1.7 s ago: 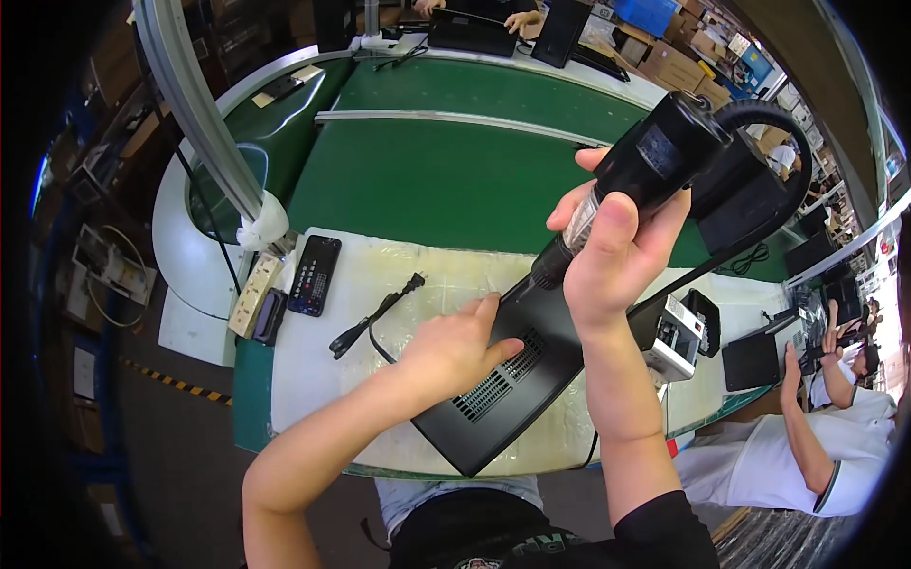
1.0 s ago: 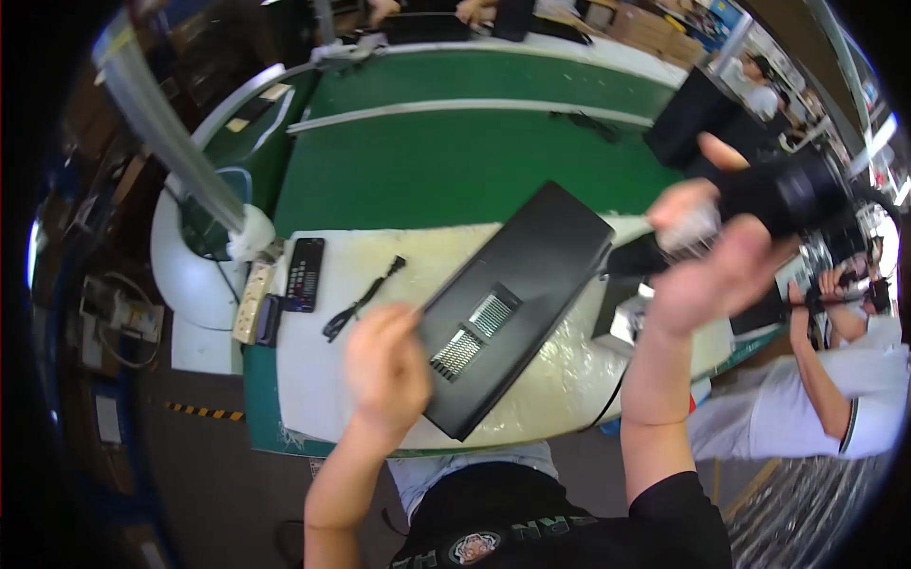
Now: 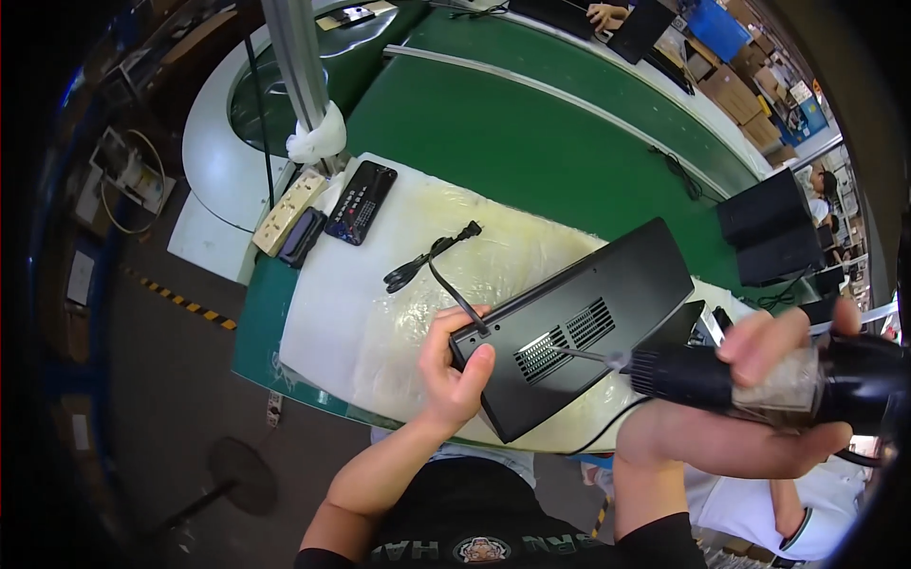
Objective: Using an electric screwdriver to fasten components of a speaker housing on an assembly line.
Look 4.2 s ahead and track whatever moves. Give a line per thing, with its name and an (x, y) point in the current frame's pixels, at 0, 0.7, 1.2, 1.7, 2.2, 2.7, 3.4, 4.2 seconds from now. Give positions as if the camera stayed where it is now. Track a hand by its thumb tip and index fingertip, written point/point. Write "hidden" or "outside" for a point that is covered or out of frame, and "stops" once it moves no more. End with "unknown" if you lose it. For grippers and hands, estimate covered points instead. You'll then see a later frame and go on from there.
black electric screwdriver: (776, 384) (679, 275) (669, 256) (757, 404) (770, 419) (684, 337) (576, 296) (626, 394)
black speaker housing with power cord: (576, 327) (565, 332) (537, 356) (582, 318) (583, 331) (561, 335) (528, 362) (613, 235)
left hand: (486, 350)/(475, 317) (498, 351)/(483, 318) (493, 350)/(482, 314) (473, 355)/(442, 299) (500, 365)/(471, 312) (507, 364)/(479, 316) (507, 362)/(476, 317) (560, 273)/(550, 271)
right hand: (842, 439)/(838, 302) (704, 342)/(658, 189) (738, 353)/(691, 180) (760, 400)/(783, 404) (801, 441)/(795, 365) (735, 433)/(654, 207) (607, 406)/(578, 167) (635, 382)/(625, 367)

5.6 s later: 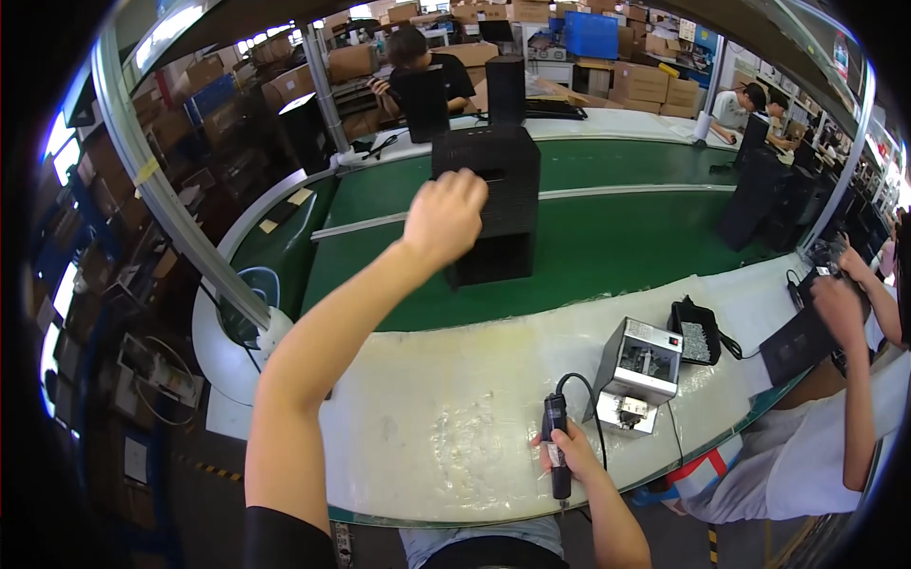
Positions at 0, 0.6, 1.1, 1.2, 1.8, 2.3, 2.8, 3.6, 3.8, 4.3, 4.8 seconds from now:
black electric screwdriver: (557, 445) (559, 446) (532, 355) (522, 356) (532, 370) stops
black speaker housing with power cord: (488, 202) (477, 224) stops
left hand: (470, 211)/(475, 191) (386, 397)/(383, 377) (380, 400)/(381, 385) (384, 402)/(383, 387) (433, 393)/(428, 372) (382, 395)/(378, 380) (373, 395)/(375, 385) (351, 441)/(359, 418) (327, 492)/(347, 476) (340, 484)/(356, 471) (415, 169)/(408, 140)
right hand: (553, 431)/(547, 429) (561, 426)/(552, 430) (522, 357)/(540, 334) (516, 360)/(531, 338) (426, 420)/(436, 376) (456, 330)/(465, 307) (460, 343)/(466, 328) unknown

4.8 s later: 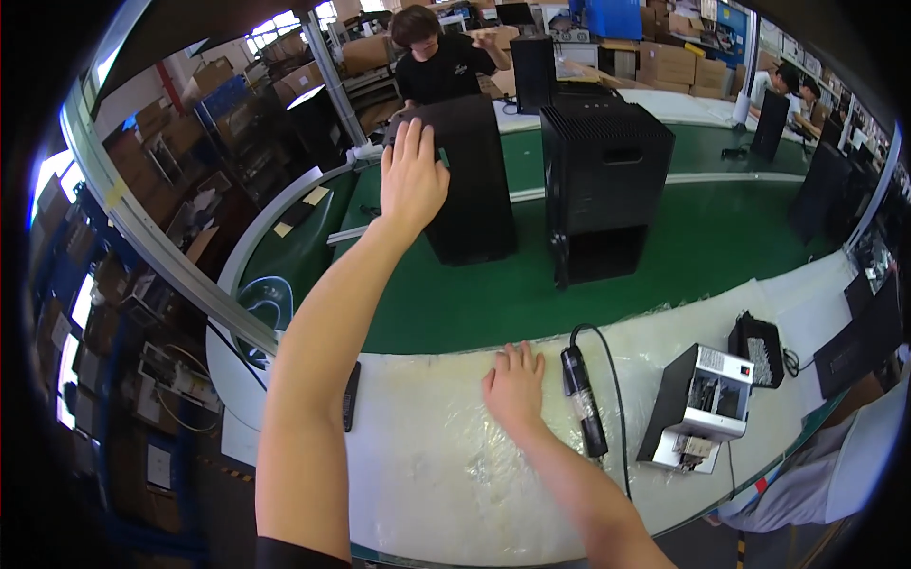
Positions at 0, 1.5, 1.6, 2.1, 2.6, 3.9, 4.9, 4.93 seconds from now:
black electric screwdriver: (584, 401) (580, 383) (585, 389) (785, 488) (767, 489) (671, 478) (763, 483) (769, 488)
black speaker housing with power cord: (463, 181) (429, 459) (428, 453) (465, 513) (494, 515) (487, 521) stops
left hand: (438, 162)/(428, 128) (306, 475)/(322, 481) (308, 463)/(323, 480) (316, 481)/(331, 511) (404, 448)/(412, 440) (592, 488)/(578, 436) (429, 523)/(422, 476) (432, 522)/(424, 474)
right hand: (495, 372)/(504, 356) (574, 387)/(592, 379) (579, 390)/(594, 384) (785, 471)/(840, 448) (760, 485)/(820, 441) (656, 480)/(774, 318) (784, 485)/(791, 433) (803, 498)/(806, 434)

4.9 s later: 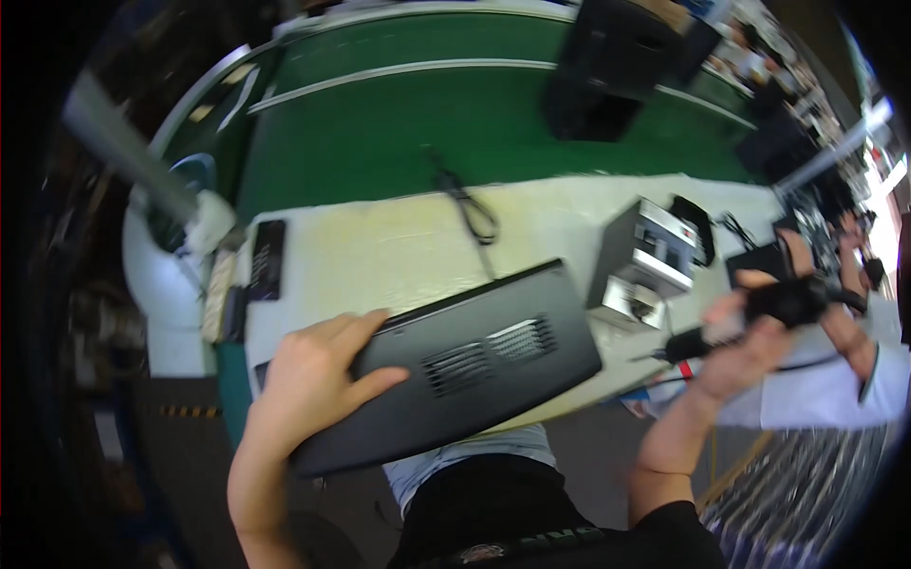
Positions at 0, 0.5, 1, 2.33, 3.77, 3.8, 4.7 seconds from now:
black electric screwdriver: (747, 316) (532, 297) (337, 294) (747, 309) hidden hidden (880, 264)
black speaker housing with power cord: (444, 367) (442, 377) (436, 379) (367, 347) (512, 277) (512, 277) (481, 269)
left hand: (394, 375)/(379, 313) (409, 370)/(382, 320) (413, 369)/(378, 324) (178, 243)/(194, 215) (608, 197)/(562, 143) (609, 196)/(563, 142) (331, 131)/(385, 178)
right hand: (784, 324)/(769, 275) outside (340, 562)/(406, 32) (751, 312)/(786, 297) unknown

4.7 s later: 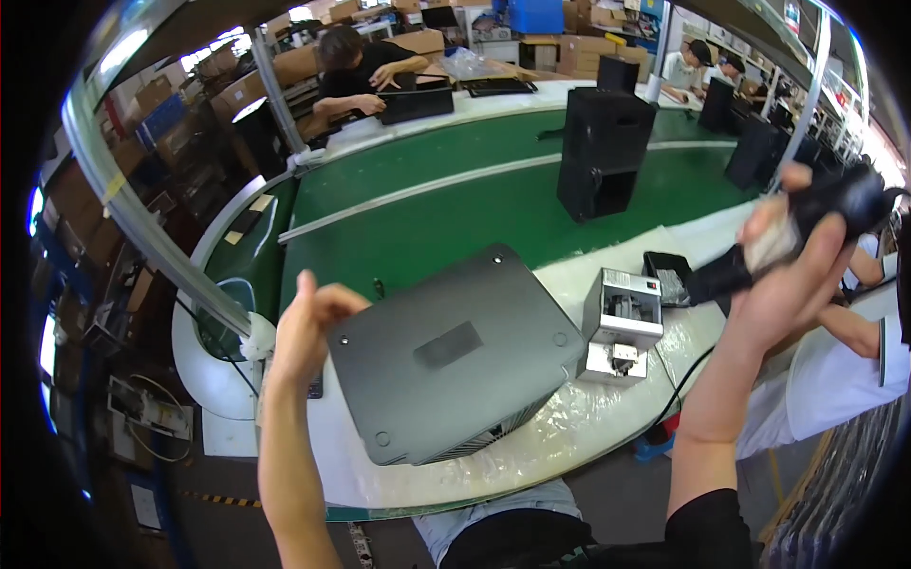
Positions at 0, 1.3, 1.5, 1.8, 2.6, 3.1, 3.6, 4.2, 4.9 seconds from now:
black electric screwdriver: (783, 235) (512, 265) (410, 249) (393, 253) (649, 272) (668, 327) (445, 389) (311, 387) (287, 380)
black speaker housing with power cord: (453, 356) (454, 382) (450, 404) (453, 399) (461, 376) (455, 380) (448, 392) (439, 403) (434, 433)
left hand: (333, 279)/(374, 303) (440, 376)/(421, 352) (447, 384)/(424, 352) (447, 385)/(423, 355) (374, 427)/(359, 409) (374, 449)/(361, 426) (393, 443)/(382, 420) (407, 442)/(388, 420) (402, 442)/(385, 422)
right hand: (823, 215)/(792, 162) (542, 281)/(549, 163) (409, 268)/(435, 174) (377, 275)/(401, 205) (665, 274)/(634, 211) (666, 324)/(691, 303) (448, 472)/(480, 243) (319, 468)/(297, 277) (273, 438)/(294, 277)

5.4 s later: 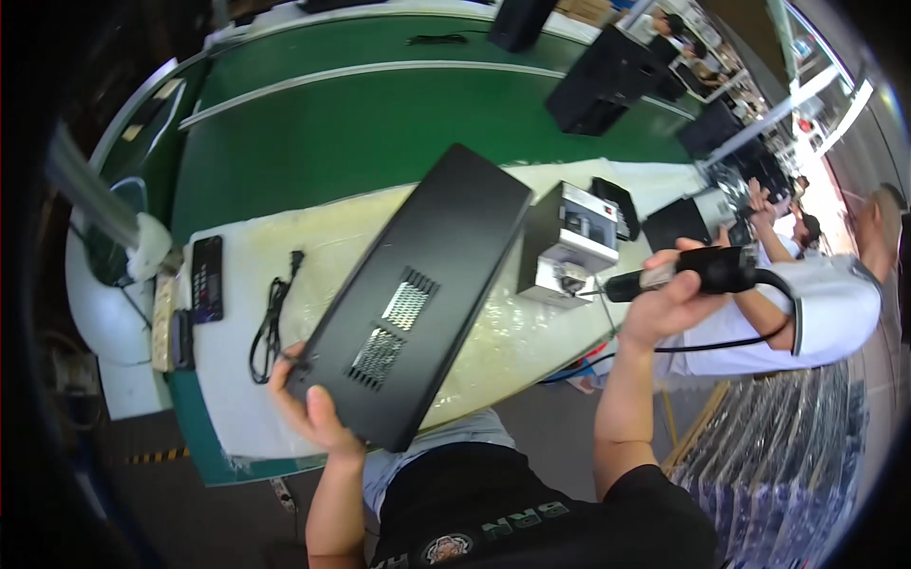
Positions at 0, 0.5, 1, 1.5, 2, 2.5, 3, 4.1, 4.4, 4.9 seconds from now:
black electric screwdriver: (683, 275) (648, 276) (557, 364) (265, 395) (287, 399) (251, 396) (408, 345) (540, 344) (514, 357) (495, 354)
black speaker housing with power cord: (408, 296) (403, 298) (409, 310) (394, 321) (387, 319) (380, 320) (398, 321) (407, 180) (363, 70) (356, 67)
left hand: (312, 390)/(289, 355) (312, 399)/(286, 359) (347, 382)/(312, 349) (360, 381)/(321, 350) (365, 380)/(323, 350) (363, 380)/(322, 351) (369, 397)/(319, 347) (397, 229)/(408, 218) (347, 54)/(370, 109) (341, 56)/(331, 87)
right hand: (698, 272)/(710, 248) (654, 274)/(673, 254) (748, 554)/(732, 173) outside/(319, 50) outside/(278, 64) (220, 558)/(240, 115) outside/(522, 11) (544, 330)/(528, 316) (512, 342)/(492, 332) (490, 344)/(477, 335)

